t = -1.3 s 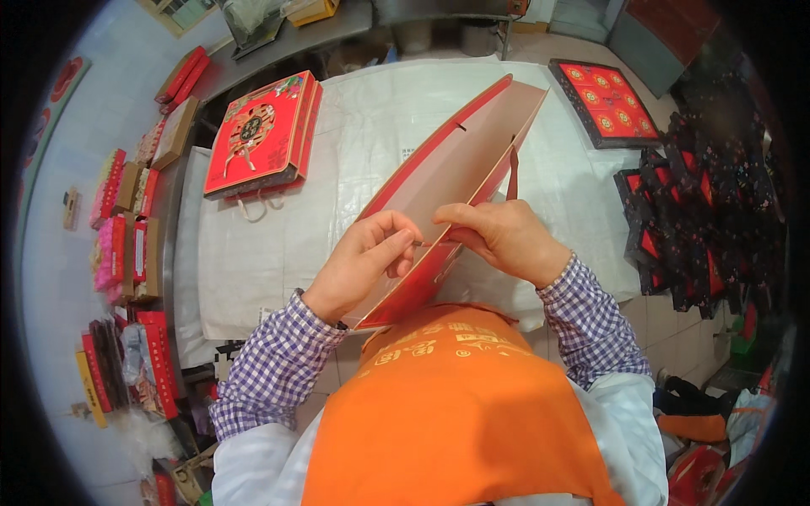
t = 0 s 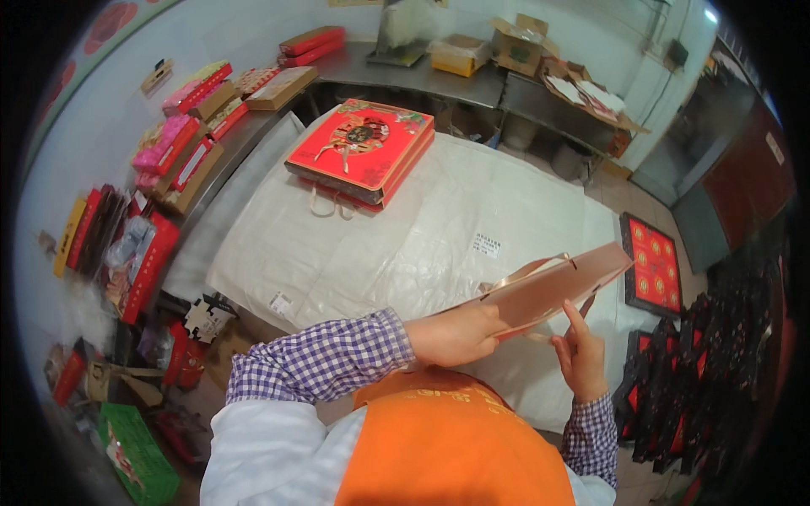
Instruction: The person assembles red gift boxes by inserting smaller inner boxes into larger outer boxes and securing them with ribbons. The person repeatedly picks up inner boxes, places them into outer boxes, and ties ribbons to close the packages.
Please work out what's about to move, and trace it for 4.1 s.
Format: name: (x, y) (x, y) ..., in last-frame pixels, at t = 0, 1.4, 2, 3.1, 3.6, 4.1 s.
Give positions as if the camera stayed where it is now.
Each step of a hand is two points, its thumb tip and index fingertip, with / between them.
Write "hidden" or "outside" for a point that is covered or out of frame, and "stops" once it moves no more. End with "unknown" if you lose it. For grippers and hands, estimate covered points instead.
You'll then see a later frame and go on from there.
red gift bag with ribbon handles: (538, 293) (493, 319) (493, 310) stops
red gift bag with floral box inside: (361, 145) (361, 145) (361, 145) (356, 141) (326, 140) (338, 215)
left hand: (492, 343)/(508, 340) (422, 350)/(431, 350) (343, 235)/(335, 232) (326, 137)/(330, 142) (291, 102)/(303, 107) (315, 65)/(339, 71)
right hand: (553, 340)/(564, 301) (539, 416)/(545, 403) (428, 263)/(434, 253) (418, 147)/(416, 155) (415, 154)/(410, 165) (446, 229)/(471, 226)

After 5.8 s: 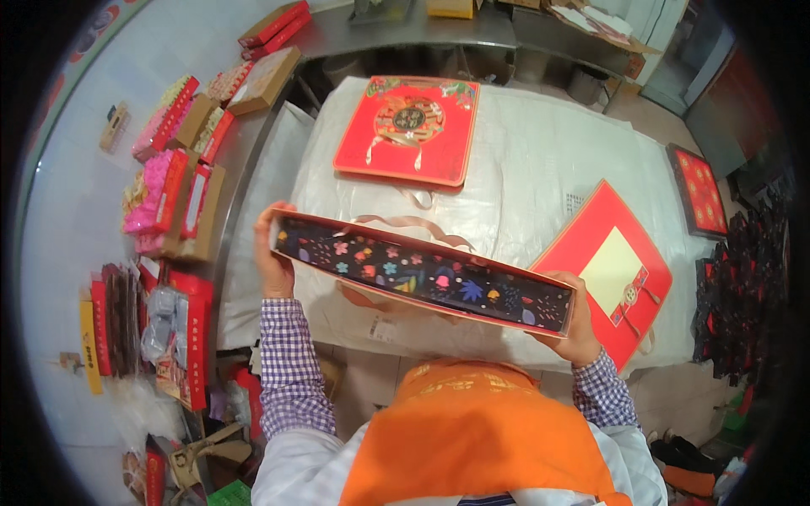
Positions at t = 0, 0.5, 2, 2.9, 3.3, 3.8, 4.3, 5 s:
red gift bag with ribbon handles: (607, 268) (607, 268) (607, 268) (607, 268) (607, 268) (607, 268) (579, 273) (563, 215)
red gift bag with floral box inside: (424, 272) (406, 322) (368, 170) (403, 117) (401, 122) (411, 123) stops
left hand: (254, 226)/(274, 199) (288, 309)/(321, 285) (324, 239)/(320, 235) (377, 168)/(367, 168) (364, 171)/(367, 173) (399, 228)/(395, 226) (490, 261)/(483, 246) (466, 250)/(484, 253)
right hand: (526, 327)/(556, 277) (549, 353)/(538, 312) (465, 170)/(486, 147) (467, 132)/(477, 128) (451, 148)/(465, 139) (574, 312)/(591, 311) (604, 322)/(605, 317) (595, 305)/(596, 291)

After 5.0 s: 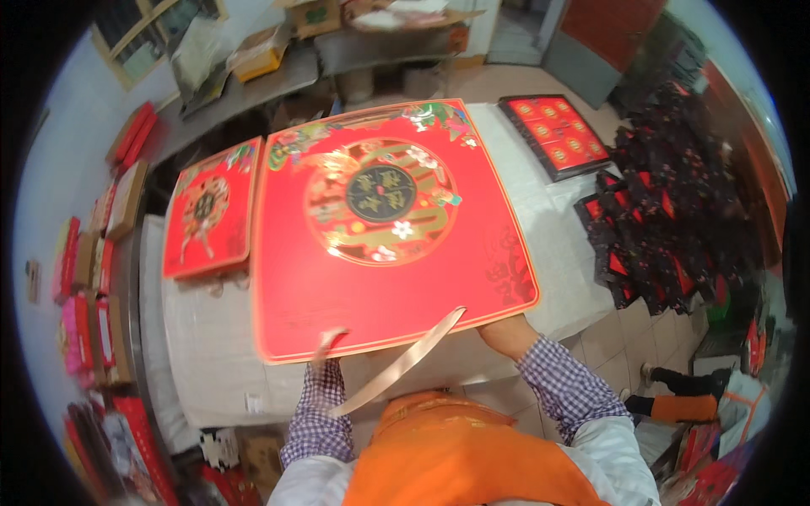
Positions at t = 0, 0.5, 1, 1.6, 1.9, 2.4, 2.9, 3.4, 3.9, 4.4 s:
red gift bag with ribbon handles: (386, 228) (369, 312) stops
red gift bag with cream label: (737, 184) (737, 184) (737, 184) (720, 191) (706, 217) (530, 132) (437, 174) (436, 177) (469, 118) (469, 118)
red gift bag with cream label: (703, 218) (703, 218) (703, 218) (684, 238) (660, 288) (608, 242) (482, 221) (501, 166) stops
black floral tray of small red boxes: hidden hidden hidden hidden hidden (688, 202) (688, 202) (688, 202) (695, 211) (687, 238)
left hand: (314, 314)/(338, 307) (311, 371)/(324, 373) (554, 253)/(559, 240) (712, 251)/(711, 239) (683, 275)/(692, 255) (419, 237)/(423, 214) (395, 221)/(403, 215) (451, 200)/(446, 190) (648, 142)/(620, 135) (627, 163)/(621, 159)
right hand: (470, 310)/(463, 293) (449, 360)/(448, 348) (736, 349)/(740, 344) (765, 299)/(766, 278) (727, 347)/(743, 317) (486, 333)/(517, 292) (435, 255)/(440, 231) (651, 299)/(666, 285) (717, 295)/(712, 292) (699, 338)/(704, 325)

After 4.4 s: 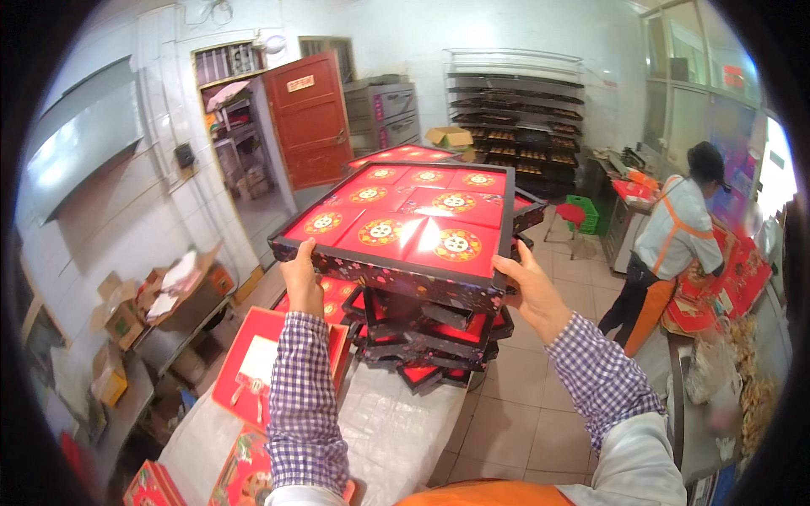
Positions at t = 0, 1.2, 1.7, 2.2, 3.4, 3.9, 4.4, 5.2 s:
red gift bag with ribbon handles: (251, 474) (251, 474) (251, 474) (243, 429) (266, 390) (279, 380) (292, 384) (300, 390)
black floral tray of small red boxes: (402, 221) (404, 407) (414, 434) (454, 441) (440, 447) (440, 455) (441, 460) (459, 458)
left hand: (309, 237)/(308, 238) (311, 495)/(298, 472) (277, 473)/(300, 463) (285, 490)/(287, 485) (251, 379)/(268, 363) (302, 361)/(312, 341) (334, 399)/(351, 370) (355, 485)/(370, 458)
right hand: (496, 253)/(510, 240) (545, 449)/(533, 437) (554, 457)/(538, 451) (563, 479)/(558, 472) (548, 474)/(541, 467) (550, 471)/(544, 465) stops

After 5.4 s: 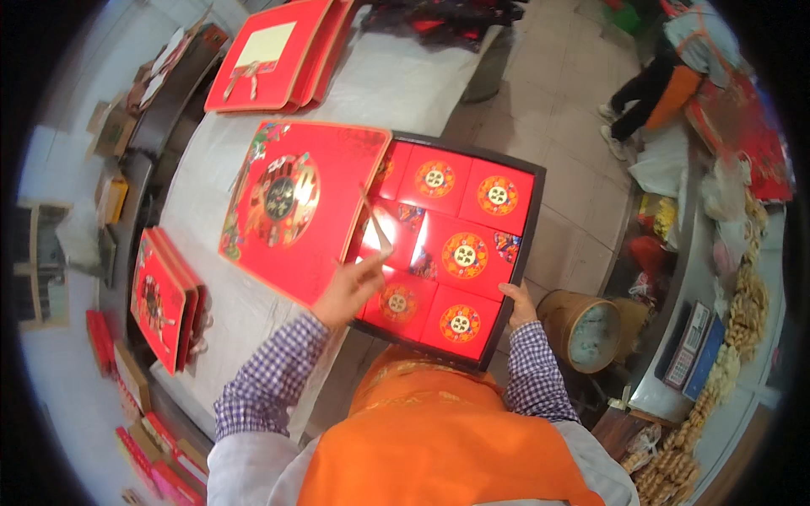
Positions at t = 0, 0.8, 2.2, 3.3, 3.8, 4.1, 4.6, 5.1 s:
red gift bag with ribbon handles: (301, 206) (317, 222) (361, 212) (338, 195) (360, 201) (344, 207) (329, 216) (329, 222)
left hand: (375, 280)/(384, 251) (405, 295)/(406, 265) (274, 218)/(277, 216) (361, 246)/(342, 222) (361, 242)/(352, 234) (322, 284)/(292, 279) (349, 306)/(343, 313) (351, 311)/(341, 314)
right hand: (501, 284)/(503, 267) (497, 284)/(500, 262) (455, 230)/(455, 231) (457, 183)/(459, 175) (467, 215)/(466, 212) (433, 262)/(434, 257) (427, 166)/(431, 170) (399, 149)/(396, 150)

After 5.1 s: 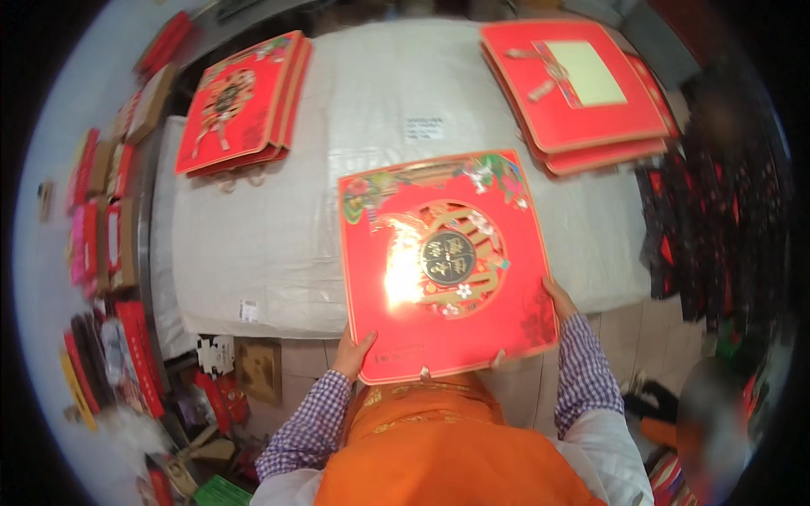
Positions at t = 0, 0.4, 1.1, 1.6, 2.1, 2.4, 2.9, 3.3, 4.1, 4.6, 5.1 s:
red gift bag with ribbon handles: (445, 266) (412, 270) (234, 124) (226, 102) (228, 95) stops
red gift bag with cream label: (572, 82) (572, 82) (572, 82) (572, 82) (572, 82) (572, 82) (587, 86) (598, 96) (545, 240) (527, 120) (408, 243)
left hand: (374, 331)/(360, 314) (308, 306)/(316, 286) (177, 185)/(190, 170) (175, 159)/(181, 155) (185, 189)/(175, 194) (295, 268)/(297, 261) (378, 268)/(379, 259) (469, 145)/(481, 91) (450, 181)/(466, 170) unknown
right hand: (541, 279)/(535, 267) (553, 282)/(537, 277) (353, 136)/(373, 118) (284, 101)/(303, 84) (337, 118)/(354, 108) (538, 189)/(549, 191) (541, 149)/(551, 134) (628, 180)/(625, 156) (553, 275)/(550, 246) (596, 228)/(580, 220) (418, 282)/(411, 271)

